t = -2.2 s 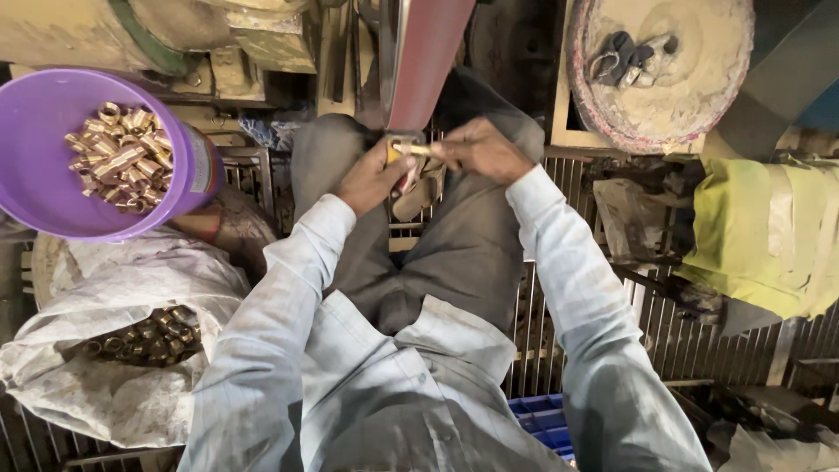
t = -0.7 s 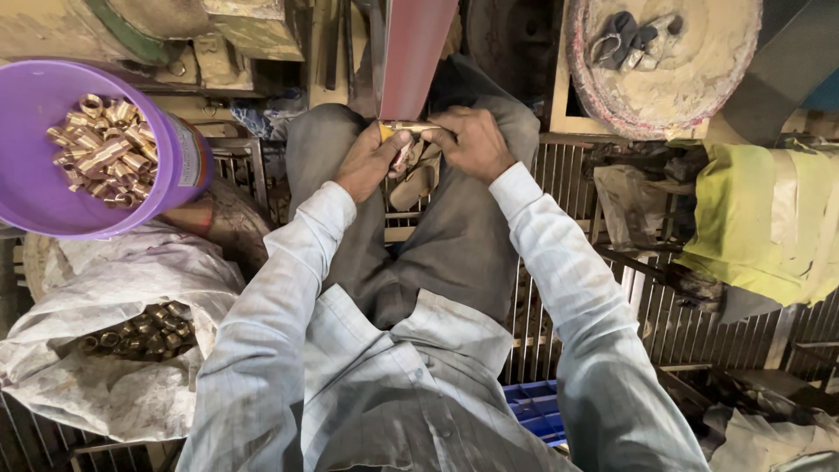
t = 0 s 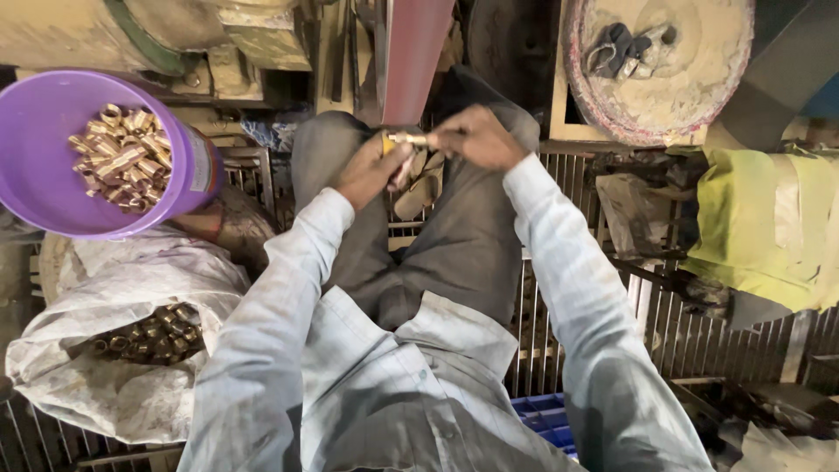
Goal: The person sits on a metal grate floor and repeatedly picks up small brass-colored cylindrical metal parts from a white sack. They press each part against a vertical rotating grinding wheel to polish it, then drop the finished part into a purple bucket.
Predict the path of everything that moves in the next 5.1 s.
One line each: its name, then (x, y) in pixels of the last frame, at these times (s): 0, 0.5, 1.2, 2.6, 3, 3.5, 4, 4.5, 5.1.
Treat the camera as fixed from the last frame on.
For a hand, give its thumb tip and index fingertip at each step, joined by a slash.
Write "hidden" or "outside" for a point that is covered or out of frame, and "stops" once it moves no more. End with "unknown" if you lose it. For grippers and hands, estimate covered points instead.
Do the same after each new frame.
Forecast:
brass holding rod: (421, 139) (431, 162) (426, 134) (431, 134) (430, 140) (424, 135) (422, 134) (420, 134) (433, 141)
small yellow-handled tool: (388, 144) (391, 164) (390, 140) (393, 137) (392, 143) (389, 139) (388, 138) (385, 139) (393, 144)
small brass fitting: (401, 136) (406, 161) (405, 132) (406, 130) (406, 138) (401, 132) (402, 132) (399, 132) (407, 139)
left hand: (410, 145)/(416, 153) (413, 178)/(414, 148) (411, 141)/(417, 142) (416, 144)/(420, 136) (415, 150)/(419, 132) (411, 142)/(416, 138) (410, 140)/(414, 137) (407, 140)/(413, 137) (415, 151)/(418, 134)
right hand: (430, 139)/(432, 141) (443, 172)/(442, 151) (433, 140)/(433, 125) (431, 129)/(439, 143) (439, 148)/(437, 127) (431, 144)/(432, 125) (427, 135)/(427, 129) (426, 126)/(435, 142) (442, 151)/(439, 129)

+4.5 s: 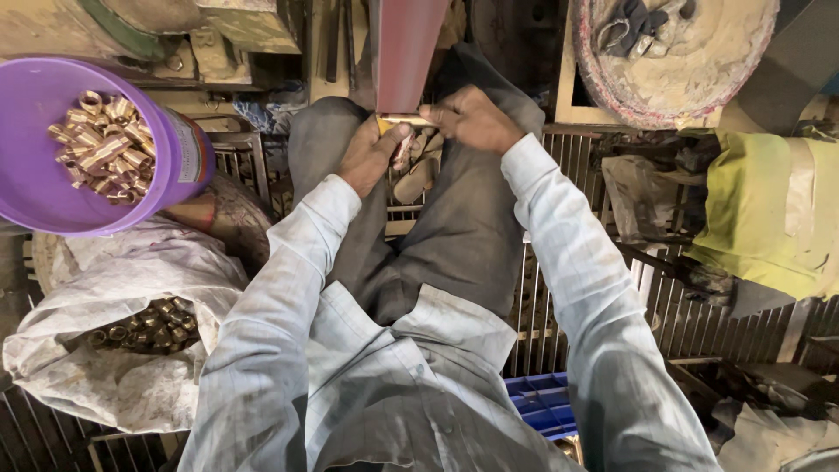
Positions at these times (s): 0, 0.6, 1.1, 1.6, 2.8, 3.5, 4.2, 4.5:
brass holding rod: (419, 121) (432, 128) (425, 121) (436, 131) (380, 249) (392, 252) (388, 254) (385, 253)
left hand: (406, 127)/(412, 124) (414, 139)/(417, 121) (410, 130)/(418, 125) (407, 141)/(411, 128) (205, 207)/(231, 210) outside/(23, 233) (200, 291)/(178, 282) (170, 291)/(163, 299)
right hand: (425, 112)/(435, 128) (442, 138)/(438, 115) (433, 130)/(432, 111) (438, 111)/(443, 146) (384, 267)/(402, 259) (398, 265)/(406, 263) (393, 269)/(400, 264) (389, 268)/(397, 265)

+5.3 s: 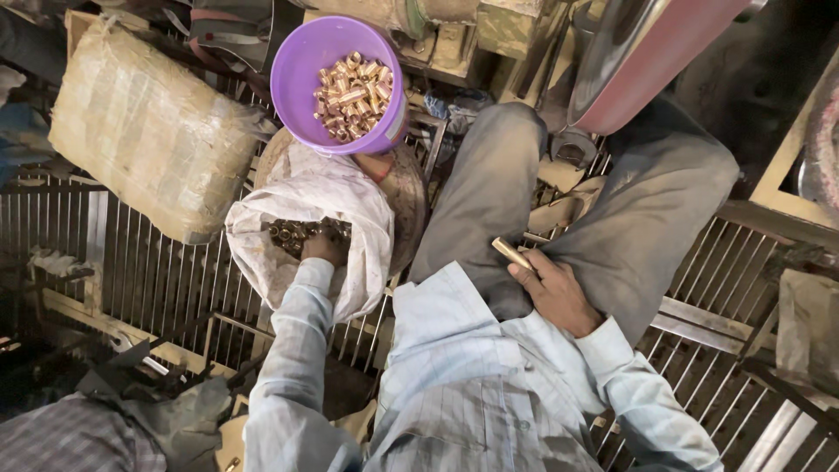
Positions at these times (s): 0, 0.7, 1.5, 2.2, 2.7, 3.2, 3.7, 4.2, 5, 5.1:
brass holding rod: (511, 254) (489, 275) (532, 284) (531, 268) (542, 271) (546, 263) (575, 266) (592, 243) (607, 154) (606, 154)
small yellow-handled tool: hidden (396, 273) (472, 273) hidden hidden hidden (523, 239) (540, 224) (567, 153) (567, 153)
small brass fitting: hidden (420, 263) (505, 273) (513, 256) (529, 262) (533, 252) (551, 250) (561, 228) (584, 148) (584, 148)
left hand: (352, 235)/(338, 228) (424, 275)/(416, 255) (495, 285)/(510, 260) (498, 234)/(503, 238) (526, 235)/(527, 239) (527, 226)/(531, 237) (531, 251)/(539, 227) (551, 241)/(560, 220) (585, 158)/(593, 164) (583, 158)/(591, 164)
right hand: (513, 268)/(517, 257) (497, 292)/(504, 268) (527, 298)/(534, 277) (528, 280)/(540, 261) (535, 281)/(542, 266) (551, 269)/(541, 277) (582, 282)/(565, 283) (586, 252)/(596, 234) (613, 166)/(622, 148) (610, 164)/(619, 149)

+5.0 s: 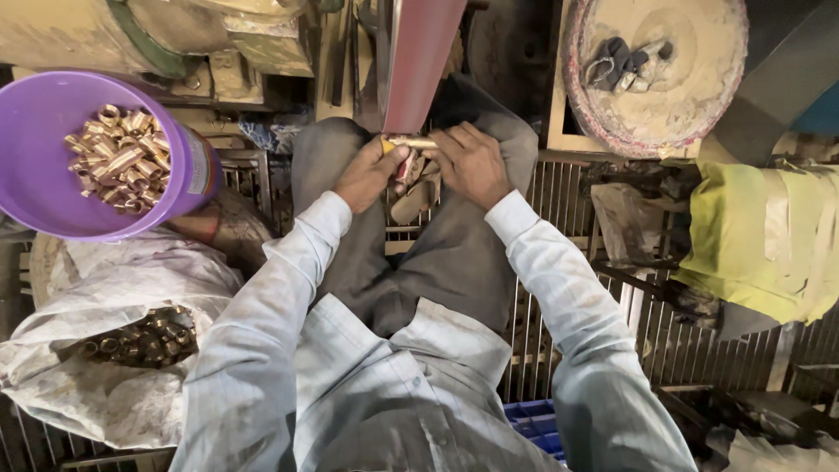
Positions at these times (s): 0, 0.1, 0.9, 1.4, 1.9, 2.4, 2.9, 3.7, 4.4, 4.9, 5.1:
brass holding rod: (421, 143) (420, 142) (422, 140) (418, 142) (424, 144) (436, 188) (418, 143) (419, 141) (415, 143) (436, 210) (435, 224)
small yellow-handled tool: (387, 147) (387, 146) (385, 144) (385, 144) (386, 147) (389, 190) (385, 148) (383, 146) (383, 147) (391, 209) (394, 224)
small brass fitting: (400, 140) (400, 140) (399, 138) (399, 140) (400, 142) (406, 185) (396, 142) (396, 140) (394, 140) (408, 208) (410, 223)
left hand: (405, 148)/(415, 151) (404, 148)/(413, 151) (404, 146)/(412, 144) (405, 147)/(411, 147) (404, 149)/(412, 144) (407, 199)/(408, 169) (402, 153)/(409, 149) (401, 149)/(408, 145) (399, 150)/(406, 145) (408, 219)/(411, 186) (410, 232)/(416, 196)
right hand: (430, 152)/(431, 134) (427, 151)/(430, 134) (424, 147)/(423, 137) (424, 144)/(426, 146) (426, 137)/(427, 156) (440, 195)/(444, 176) (431, 149)/(428, 131) (423, 145)/(427, 137) (420, 133)/(432, 154) (452, 221)/(447, 193) (458, 222)/(448, 207)

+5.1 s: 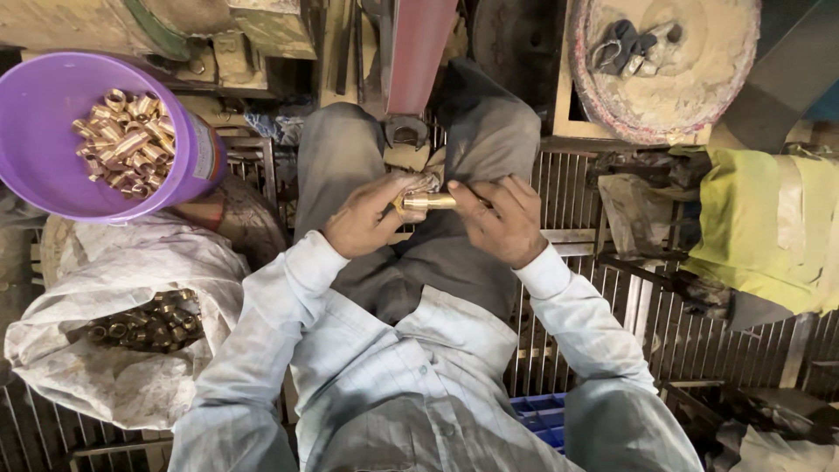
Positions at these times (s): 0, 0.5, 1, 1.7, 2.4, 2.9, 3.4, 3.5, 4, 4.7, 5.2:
brass holding rod: (439, 201) (428, 129) (424, 122) (420, 123) (432, 168) (422, 126) (418, 140) (409, 164) (339, 248) (372, 255) (374, 247)
small yellow-handled tool: (399, 203) (390, 134) (389, 128) (388, 127) (387, 163) (390, 130) (383, 145) (374, 166) hidden hidden hidden
small brass fitting: (414, 201) (403, 128) (401, 121) (399, 121) (402, 160) (400, 123) (395, 137) (386, 160) (314, 240) hidden hidden
left hand: (414, 211)/(420, 175) (409, 138)/(418, 130) (408, 131)/(413, 128) (406, 130)/(411, 127) (407, 172)/(410, 146) (407, 135)/(417, 130) (406, 147)/(412, 142) (396, 169)/(404, 157) (314, 218)/(323, 227) (13, 234)/(44, 234) (149, 294)/(134, 306)
right hand: (462, 200)/(453, 183) (437, 137)/(439, 121) (438, 128)/(434, 115) (428, 115)/(440, 124) (431, 180)/(435, 157) (430, 134)/(432, 118) (428, 131)/(441, 148) (424, 162)/(437, 175) (349, 267)/(367, 252) (376, 268)/(382, 257) (377, 257)/(387, 254)

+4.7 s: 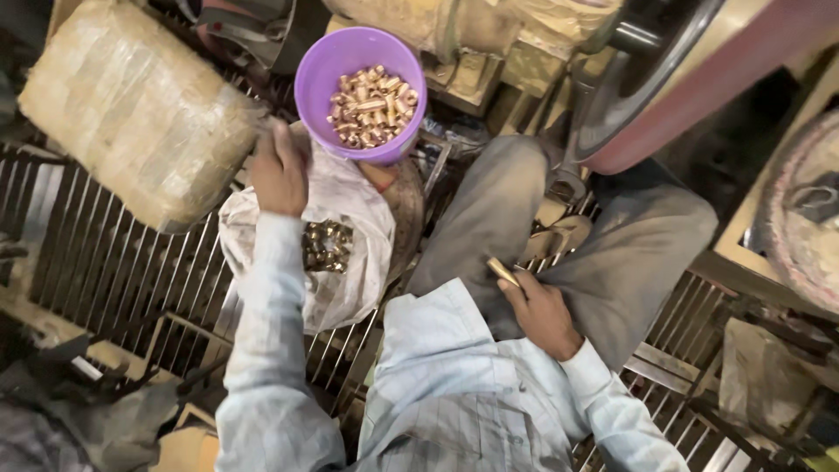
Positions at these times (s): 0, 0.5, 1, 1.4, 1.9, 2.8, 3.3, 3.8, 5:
brass holding rod: (503, 271) (504, 267) (506, 269) (502, 269) (497, 258) (504, 271) (501, 274) (490, 294) (543, 308)
small brass fitting: hidden hidden hidden hidden hidden hidden hidden (430, 275) (528, 292)
left hand: (283, 134)/(291, 144) (303, 224)/(288, 228) (267, 237)/(245, 238) (260, 247)/(266, 242) (250, 247)/(262, 242) (347, 223)/(330, 219) (346, 229)/(329, 218) (432, 287)/(432, 265) (526, 300)/(537, 276)
right hand: (503, 283)/(510, 278) (505, 276)/(511, 279) (507, 278)/(513, 279) (504, 278)/(509, 270) (497, 271)/(505, 274) (505, 282)/(510, 281) (502, 286)/(507, 281) (492, 310)/(501, 289) (536, 319)/(537, 301)

